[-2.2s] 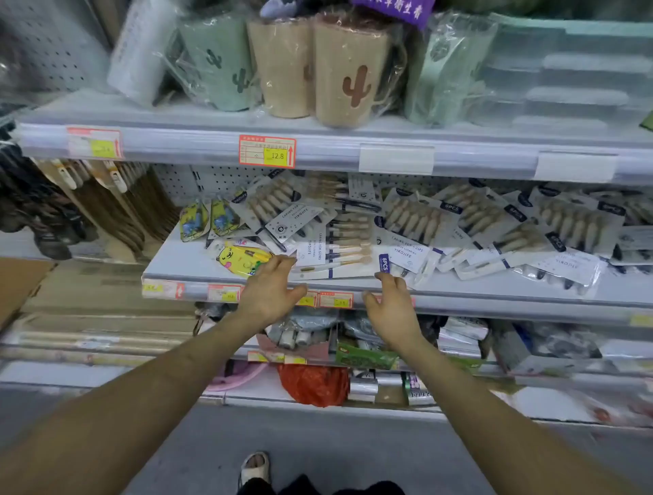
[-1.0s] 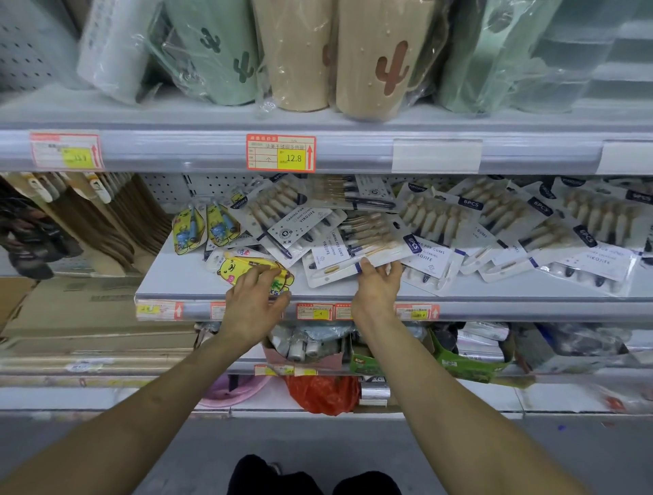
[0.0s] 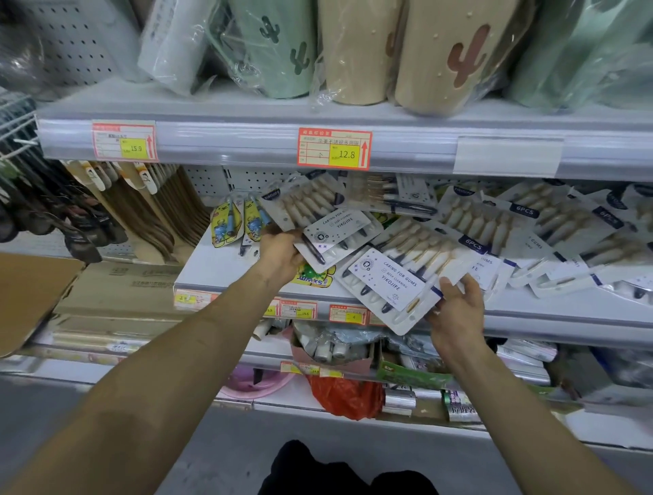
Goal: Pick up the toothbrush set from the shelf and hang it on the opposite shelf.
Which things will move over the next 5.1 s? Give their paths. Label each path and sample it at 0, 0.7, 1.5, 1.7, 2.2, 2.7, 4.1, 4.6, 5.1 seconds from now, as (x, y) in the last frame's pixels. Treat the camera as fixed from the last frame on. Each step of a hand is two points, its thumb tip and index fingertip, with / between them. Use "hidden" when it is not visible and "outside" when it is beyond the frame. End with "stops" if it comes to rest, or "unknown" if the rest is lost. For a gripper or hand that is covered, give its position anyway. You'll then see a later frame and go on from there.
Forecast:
six-pack toothbrush set: (411, 272) (428, 301) outside outside outside hidden hidden hidden hidden
six-pack toothbrush set: (321, 218) (299, 249) (579, 342) outside outside outside hidden hidden hidden
left hand: (306, 239)/(299, 224) (267, 260)/(276, 250) (532, 315)/(544, 297) outside outside outside unknown
right hand: (442, 282)/(448, 270) (480, 309)/(479, 301) outside outside unknown

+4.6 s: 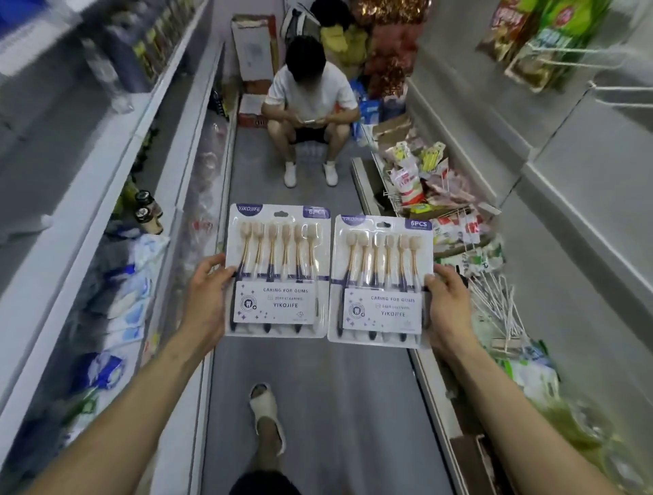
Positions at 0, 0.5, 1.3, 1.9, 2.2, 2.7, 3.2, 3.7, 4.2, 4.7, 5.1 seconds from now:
six-pack toothbrush set: (381, 281) (378, 161) (564, 83) outside outside outside outside outside outside outside outside
six-pack toothbrush set: (278, 270) (305, 142) (476, 49) outside outside outside outside outside outside outside outside
left hand: (232, 270)/(232, 259) (277, 135)/(281, 127) (447, 45)/(455, 37) outside outside outside outside outside outside outside outside
right hand: (429, 280)/(422, 269) (422, 174)/(418, 165) (613, 111)/(618, 99) outside outside outside outside outside outside outside outside

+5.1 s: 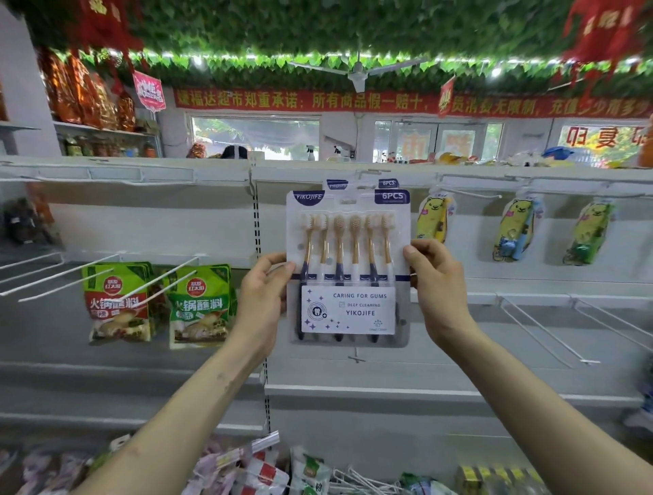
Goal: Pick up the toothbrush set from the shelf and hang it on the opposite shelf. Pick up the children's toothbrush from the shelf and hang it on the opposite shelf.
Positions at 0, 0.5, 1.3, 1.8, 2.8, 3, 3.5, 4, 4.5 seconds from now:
six-pack toothbrush set: (348, 267) (371, 252) (366, 232) (361, 226) (405, 242) (405, 242) hidden hidden hidden
left hand: (291, 265)/(296, 259) (311, 241)/(316, 239) (322, 229)/(325, 229) (322, 224)/(325, 225) (550, 321)/(533, 289) outside outside outside unknown
right hand: (409, 248)/(400, 249) (430, 232)/(419, 233) (405, 222)/(398, 226) (400, 220)/(394, 224) (601, 327)/(596, 304) outside outside unknown

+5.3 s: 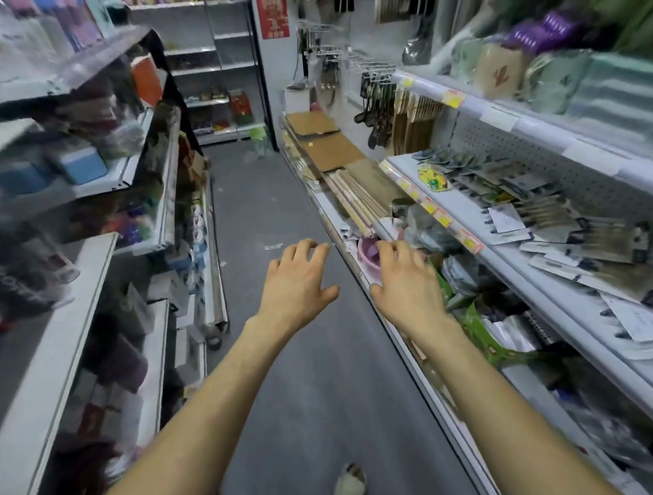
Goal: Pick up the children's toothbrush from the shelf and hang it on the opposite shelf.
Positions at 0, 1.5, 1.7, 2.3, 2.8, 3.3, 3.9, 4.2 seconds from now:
yellow children's toothbrush in bear pack: (433, 178) (433, 178) (433, 178) (429, 177) (432, 168) (435, 159) (433, 159) (430, 162)
blue children's toothbrush in bear pack: hidden (426, 153) (426, 153) (426, 153) (426, 153) (426, 151) (413, 148) (420, 151)
left hand: (334, 286)/(324, 246) (380, 155)/(385, 144) (384, 155)/(388, 145) (399, 153)/(404, 148) (409, 149)/(408, 147) (424, 150)/(419, 151) (408, 148)/(412, 144) (412, 148)/(415, 145)
right hand: (378, 288)/(383, 249) (415, 170)/(433, 164) (422, 172)/(439, 168) (428, 180)/(445, 169) (432, 166)/(445, 161) (434, 160)/(444, 153) (430, 159)/(440, 155) (432, 164)/(437, 157)

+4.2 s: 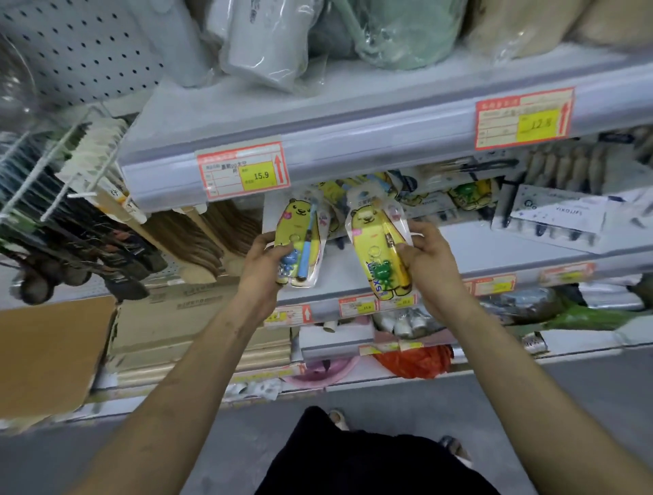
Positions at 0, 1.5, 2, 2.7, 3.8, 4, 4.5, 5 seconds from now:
yellow children's toothbrush in bear pack: (380, 243) outside hidden hidden hidden hidden hidden hidden
blue children's toothbrush in bear pack: (302, 238) outside outside hidden hidden hidden hidden hidden
left hand: (293, 250)/(286, 240) outside outside unknown
right hand: (400, 245)/(400, 230) outside unknown

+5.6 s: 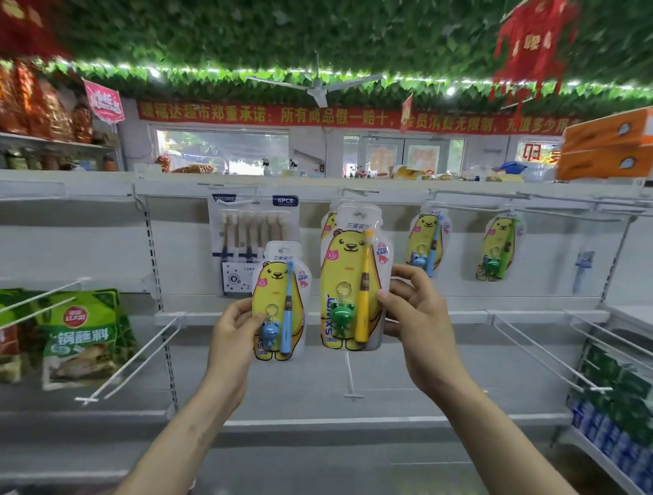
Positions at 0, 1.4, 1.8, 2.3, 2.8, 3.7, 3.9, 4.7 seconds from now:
yellow children's toothbrush in bear pack: (355, 278) (343, 243) stops
blue children's toothbrush in bear pack: (280, 301) (272, 314) (397, 315) (546, 302) (560, 275) (459, 245) (448, 242) (457, 240)
left hand: (264, 314)/(263, 303) (254, 325)/(253, 316) (368, 323)/(366, 312) (482, 298)/(486, 302) (493, 272)/(503, 277) (428, 248)/(433, 253) (419, 245)/(424, 249) (492, 276)/(484, 266)
right hand: (386, 290)/(385, 273) (369, 280)/(368, 279) (418, 303)/(409, 302) (555, 287)/(545, 285) (554, 255)/(546, 252) (470, 238)/(467, 244) (460, 236)/(456, 242) (538, 283)/(529, 273)

